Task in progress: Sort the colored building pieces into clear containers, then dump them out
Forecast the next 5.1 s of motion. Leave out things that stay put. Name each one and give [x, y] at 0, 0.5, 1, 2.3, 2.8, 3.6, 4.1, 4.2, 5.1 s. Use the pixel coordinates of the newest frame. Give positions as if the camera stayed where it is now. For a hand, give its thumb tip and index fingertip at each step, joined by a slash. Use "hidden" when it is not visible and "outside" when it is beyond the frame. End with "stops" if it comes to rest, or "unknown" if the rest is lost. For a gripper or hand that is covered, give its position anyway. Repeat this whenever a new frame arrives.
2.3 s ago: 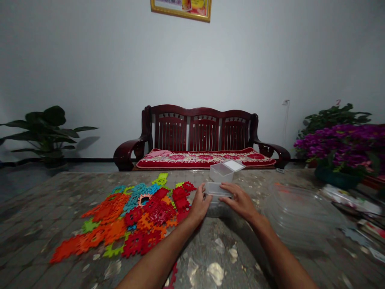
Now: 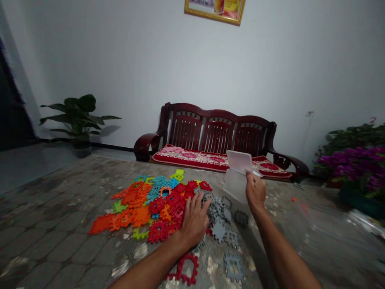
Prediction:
clear plastic box with hinged lid: [238, 181] [250, 193] [252, 196] [272, 197] [273, 195] [295, 205] stops
clear plastic box with white-labeled lid: [239, 177] [239, 177] [239, 177] [239, 177] [239, 177] [239, 177] [247, 180] [254, 180] [268, 185]
right hand: [249, 173]/[244, 175] [269, 189]/[264, 185] [260, 194]/[269, 188] [269, 214]/[262, 212] [268, 204]/[265, 193] [260, 192]/[257, 181] [248, 184]/[246, 185] [253, 184]/[252, 185] [269, 217]/[262, 209]

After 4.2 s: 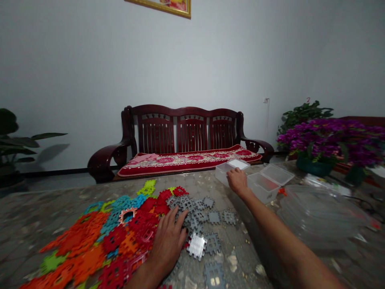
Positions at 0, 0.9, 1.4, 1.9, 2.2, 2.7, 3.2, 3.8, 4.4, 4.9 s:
clear plastic box with white-labeled lid: [229, 171] [243, 173] stops
pile of colorful building pieces: [115, 237] [115, 237] [115, 237] [115, 237] [113, 244] [115, 241] [118, 238] [106, 246] [102, 250] [109, 246]
left hand: [178, 229]/[186, 213] [179, 227]/[185, 212] [179, 227]/[185, 212] [168, 221]/[176, 207] [140, 215]/[147, 204] [112, 218]/[113, 210] [134, 216]/[144, 199] [110, 215]/[119, 208] [117, 213]/[126, 201] [141, 191]/[140, 188]
right hand: [229, 176]/[228, 177] [245, 206]/[238, 200] [260, 208]/[255, 206] [222, 206]/[220, 198] [220, 211]/[218, 204] [218, 210]/[217, 206] [218, 210]/[217, 210] stops

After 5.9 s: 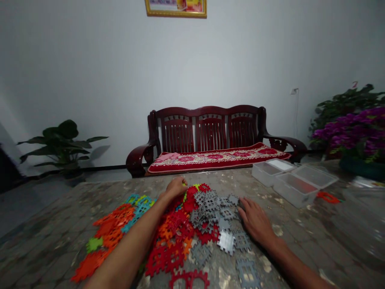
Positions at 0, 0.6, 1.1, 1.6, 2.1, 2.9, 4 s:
bunch of gray building pieces: [214, 212] [211, 205] [204, 199] [203, 205] [201, 205] [207, 209] [207, 209]
pile of colorful building pieces: [159, 230] [159, 230] [159, 230] [155, 230] [148, 229] [152, 229] [152, 229]
red double-window building piece: [189, 281] [189, 281] [189, 281] [189, 281] [189, 281] [198, 278] [198, 251]
left hand: [189, 187]/[187, 185] [209, 228]/[210, 200] [188, 205]/[194, 201] [167, 198]/[166, 191] [178, 235]/[181, 220] outside/[207, 257] [202, 254]/[197, 253]
right hand: [241, 209]/[239, 200] [214, 210]/[214, 191] [211, 205]/[206, 195] [209, 211]/[207, 190] [209, 218]/[205, 208] [228, 194]/[223, 193] [219, 207]/[218, 203]

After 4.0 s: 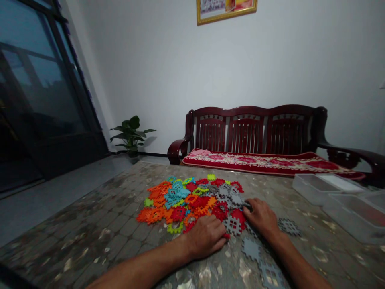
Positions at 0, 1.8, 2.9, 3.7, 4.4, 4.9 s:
bunch of gray building pieces: [229, 197] [234, 195] [244, 198] stops
gray window building piece: [272, 276] [272, 276] [272, 276] [271, 257] [268, 254] hidden
left hand: [225, 240]/[219, 238] [233, 216]/[239, 210] outside/[265, 241] [256, 246]/[251, 213] [269, 254]/[255, 215] [262, 233]/[259, 211]

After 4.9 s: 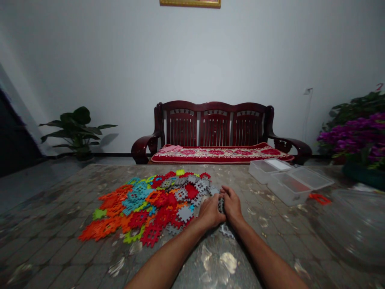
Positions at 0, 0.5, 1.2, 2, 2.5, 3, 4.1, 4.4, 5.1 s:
left hand: [223, 218]/[222, 198] [220, 206]/[223, 197] [179, 182]/[177, 174] [240, 253]/[235, 227] [199, 208]/[197, 194] [171, 216]/[170, 201] [181, 227]/[186, 214] [185, 238]/[186, 213] [179, 231]/[186, 216]
right hand: [223, 193]/[220, 187] [232, 188]/[229, 183] [229, 190]/[226, 185] [232, 189]/[230, 185] [233, 190]/[231, 186] [230, 191]/[227, 187] [228, 193]/[223, 188] [227, 193]/[222, 188] [223, 194]/[218, 189]

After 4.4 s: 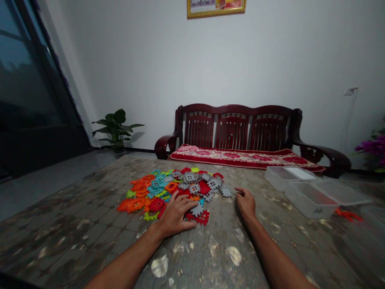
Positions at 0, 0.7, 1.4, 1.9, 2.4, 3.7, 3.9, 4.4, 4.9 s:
bunch of gray building pieces: [202, 185] [202, 185] [202, 185] [202, 185] [202, 185] [202, 185] [202, 185] [196, 181] [191, 179]
left hand: [195, 227]/[198, 205] [190, 219]/[197, 208] [190, 218]/[197, 207] [190, 218]/[196, 207] [189, 218]/[196, 207] [186, 210]/[191, 200] [185, 207]/[188, 197] [173, 191]/[176, 186] [186, 188]/[183, 173]
right hand: [238, 195]/[234, 189] [234, 195]/[230, 190] [234, 195]/[229, 190] [234, 196]/[229, 191] [234, 196]/[230, 191] [232, 197]/[228, 192] [232, 196]/[228, 191] [219, 182]/[223, 178] [204, 182]/[210, 174]

